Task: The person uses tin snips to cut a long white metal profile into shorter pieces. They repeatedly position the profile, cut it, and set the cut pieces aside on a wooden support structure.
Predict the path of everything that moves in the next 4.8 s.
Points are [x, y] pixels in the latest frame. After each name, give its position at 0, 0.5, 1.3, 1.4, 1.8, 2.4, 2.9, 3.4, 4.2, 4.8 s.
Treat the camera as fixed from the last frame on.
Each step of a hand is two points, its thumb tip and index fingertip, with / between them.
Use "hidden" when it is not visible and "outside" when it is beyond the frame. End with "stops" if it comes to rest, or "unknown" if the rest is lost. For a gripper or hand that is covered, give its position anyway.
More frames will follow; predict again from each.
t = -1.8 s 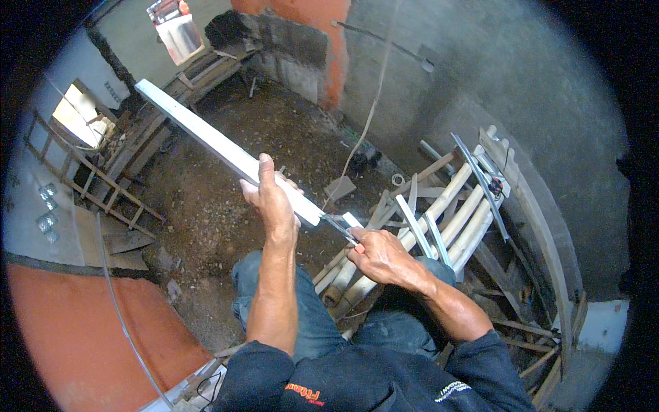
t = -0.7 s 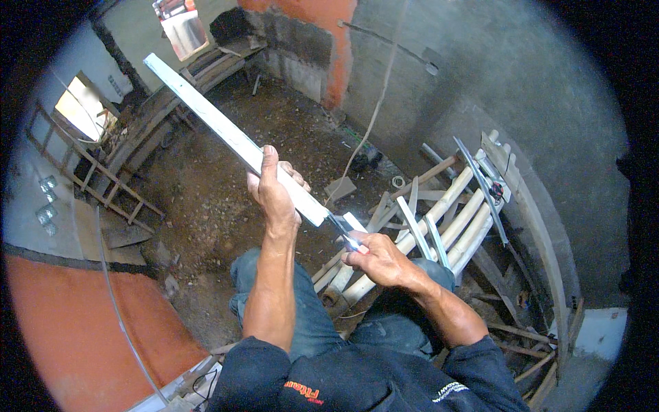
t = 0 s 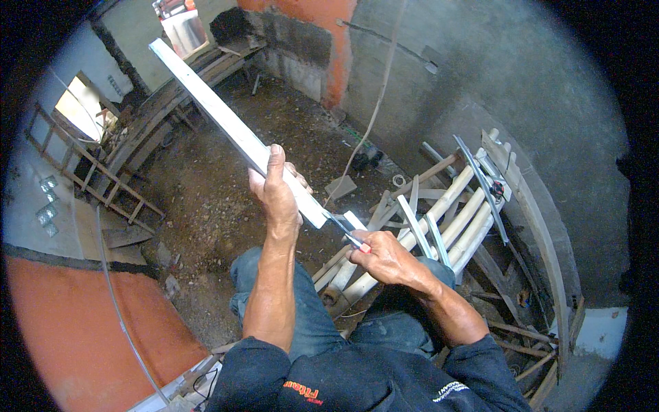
long white metal profile: [241, 136] [240, 140] [238, 135] [237, 135] [235, 136] [189, 160] [235, 142] [236, 138] [238, 137] [243, 133]
red-handled tin snips: [349, 235] [351, 233] [353, 239] [352, 240] [351, 241] [367, 251] [347, 241] stops
left hand: [277, 145]/[272, 154] [276, 148]/[275, 157] [272, 148]/[289, 172] [270, 148]/[289, 174] [269, 147]/[284, 166] [217, 148]/[222, 163] [265, 147]/[265, 157] [276, 147]/[272, 154] [277, 145]/[274, 153] [281, 146]/[277, 151]
right hand: [354, 252]/[356, 249] [354, 251]/[360, 252] [354, 257]/[363, 259] [353, 258]/[360, 261] [348, 260]/[353, 264] [366, 267]/[368, 264] [347, 256]/[355, 256] [353, 252]/[357, 250] [350, 255]/[355, 256] [347, 258]/[351, 262]

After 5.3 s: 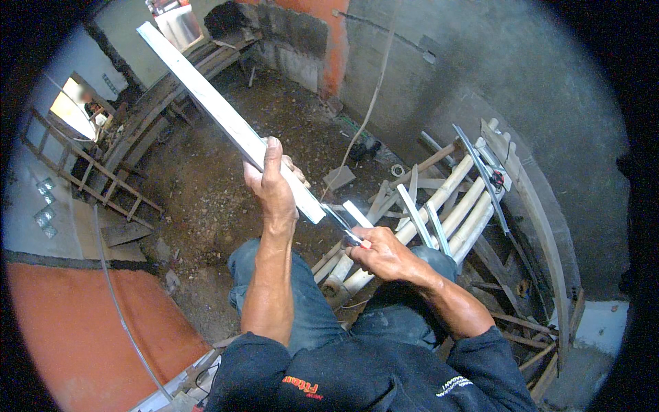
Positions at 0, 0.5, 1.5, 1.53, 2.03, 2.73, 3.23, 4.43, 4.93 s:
long white metal profile: [233, 125] [231, 135] [240, 128] [240, 128] [239, 124] [248, 131] [256, 126] [226, 134] [247, 126]
left hand: [271, 138]/[271, 148] [258, 138]/[269, 156] [272, 138]/[282, 159] [272, 138]/[282, 159] [260, 142]/[277, 144] [270, 140]/[270, 149] [280, 137]/[281, 147] [247, 140]/[252, 148] [280, 137]/[274, 142]
right hand: [351, 251]/[355, 252] [351, 256]/[358, 257] [349, 248]/[352, 251] [348, 248]/[352, 251] [343, 248]/[352, 256] [339, 247]/[348, 246] [341, 246]/[348, 243] [342, 257]/[343, 257] [339, 242]/[348, 242]

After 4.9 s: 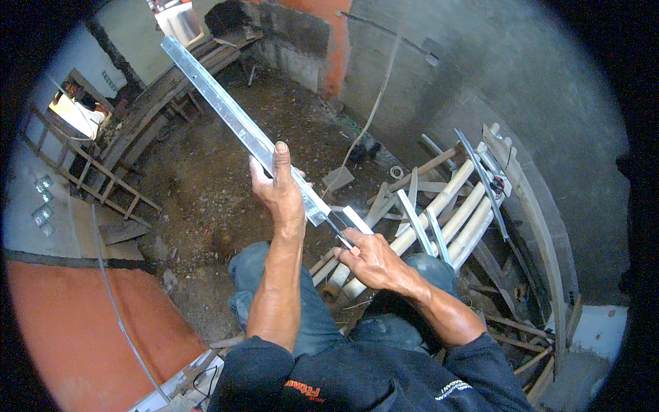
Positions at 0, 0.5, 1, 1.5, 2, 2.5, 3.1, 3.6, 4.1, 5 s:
long white metal profile: [246, 131] [245, 129] [243, 126] [244, 125] [224, 147] [236, 136] [236, 133] [237, 133] [235, 133] [221, 153]
red-handled tin snips: [344, 238] [346, 236] [346, 235] [348, 238] [352, 261] [341, 241] [342, 240] [342, 240] [342, 242] [371, 235]
left hand: [280, 143]/[274, 147] [281, 144]/[270, 143] [281, 143]/[270, 141] [262, 147]/[279, 145] [237, 149]/[239, 152] [256, 149]/[242, 143] [259, 149]/[241, 145] [259, 149]/[240, 144] [260, 149]/[244, 145] [236, 154]/[222, 157]
right hand: [340, 252]/[349, 251] [340, 249]/[349, 251] [339, 247]/[348, 251] [340, 249]/[349, 261] [344, 275]/[344, 279] [338, 256]/[346, 254] [339, 252]/[350, 257] [340, 254]/[349, 256] [338, 255]/[347, 257] [361, 250]/[365, 239]

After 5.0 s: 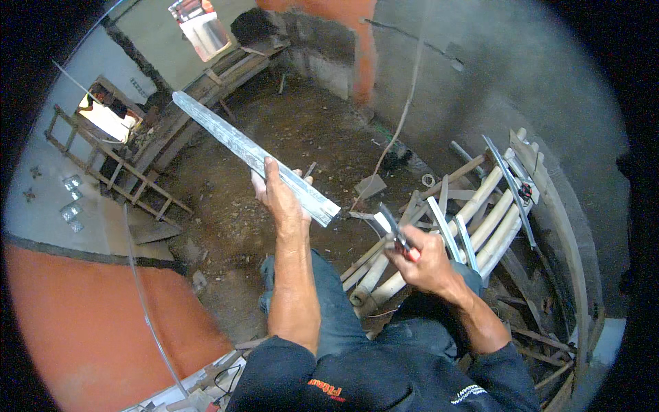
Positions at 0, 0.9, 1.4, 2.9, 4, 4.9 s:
long white metal profile: [256, 158] [310, 153] [320, 147] [295, 162] [266, 195] [299, 184]
red-handled tin snips: [399, 239] [380, 242] [364, 219] [378, 278] [388, 220] [375, 193]
left hand: [271, 159]/[257, 162] [328, 160]/[317, 153] [325, 164]/[336, 166] [282, 168]/[313, 152] [256, 178]/[276, 170] [286, 191]/[289, 164]
right hand: [390, 253]/[394, 243] [374, 250]/[364, 223] [369, 231]/[356, 216] [364, 276]/[361, 248] [370, 232]/[371, 220] [382, 211]/[380, 184]

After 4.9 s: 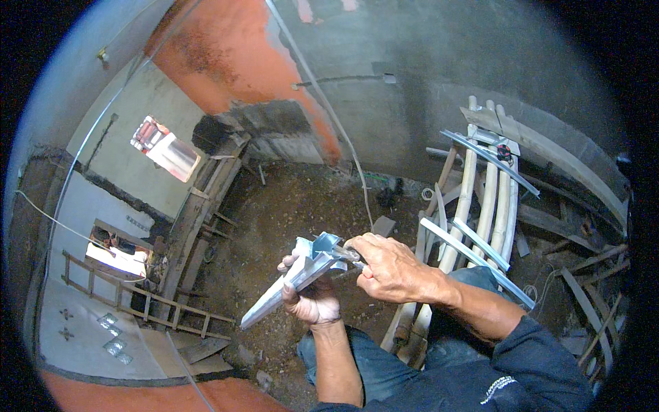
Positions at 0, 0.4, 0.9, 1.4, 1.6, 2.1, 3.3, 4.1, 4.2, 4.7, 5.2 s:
long white metal profile: [293, 279] [296, 280] [294, 281] [296, 278] [297, 279] [302, 279] [221, 276] [252, 255] [231, 261] [258, 276] [268, 279]
red-handled tin snips: [352, 259] [347, 260] [348, 263] [349, 263] [349, 264] [353, 213] [373, 210] [391, 180] [381, 204] [381, 295] [380, 310]
left hand: [286, 289]/[280, 267] [289, 289]/[284, 267] [285, 292]/[280, 266] [279, 289]/[282, 261] [281, 292]/[293, 258] [277, 277]/[286, 261] [251, 332]/[249, 340] [196, 335]/[166, 350] [265, 310]/[236, 290] [270, 269]/[281, 268] [272, 277]/[292, 275]
right hand: [364, 269]/[353, 249] [361, 270]/[354, 253] [362, 270]/[360, 261] [358, 271]/[354, 265] [353, 273]/[343, 261] [337, 247]/[336, 228] [368, 226]/[375, 219] [364, 188]/[367, 185] [356, 211]/[359, 214] [389, 313]/[389, 301] [385, 325]/[389, 317]

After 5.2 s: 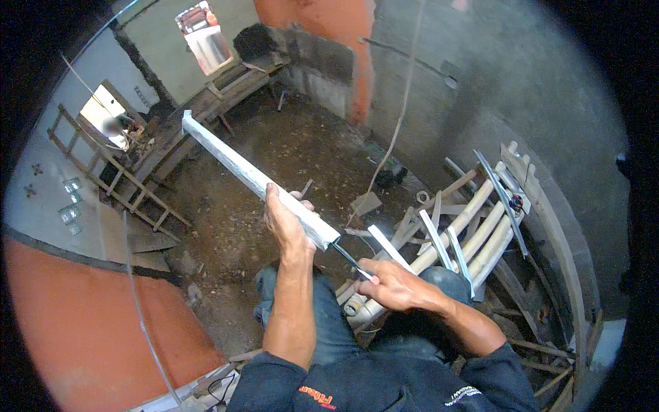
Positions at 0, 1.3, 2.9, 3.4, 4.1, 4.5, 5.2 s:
long white metal profile: [262, 184] [276, 159] [283, 162] [302, 151] [293, 160] stops
red-handled tin snips: [359, 269] [372, 273] [369, 276] [368, 282] [370, 278] stops
left hand: [268, 185]/[288, 193] [305, 176]/[311, 186] [305, 183]/[316, 194] [326, 180]/[325, 189] [324, 181]/[322, 187] [320, 178]/[320, 191] [322, 180]/[311, 180]
right hand: [359, 285]/[364, 280] [370, 288]/[373, 285] [365, 291]/[369, 295] [361, 294]/[368, 299] [364, 290]/[369, 295] [364, 289]/[367, 291] [369, 285]/[375, 288]

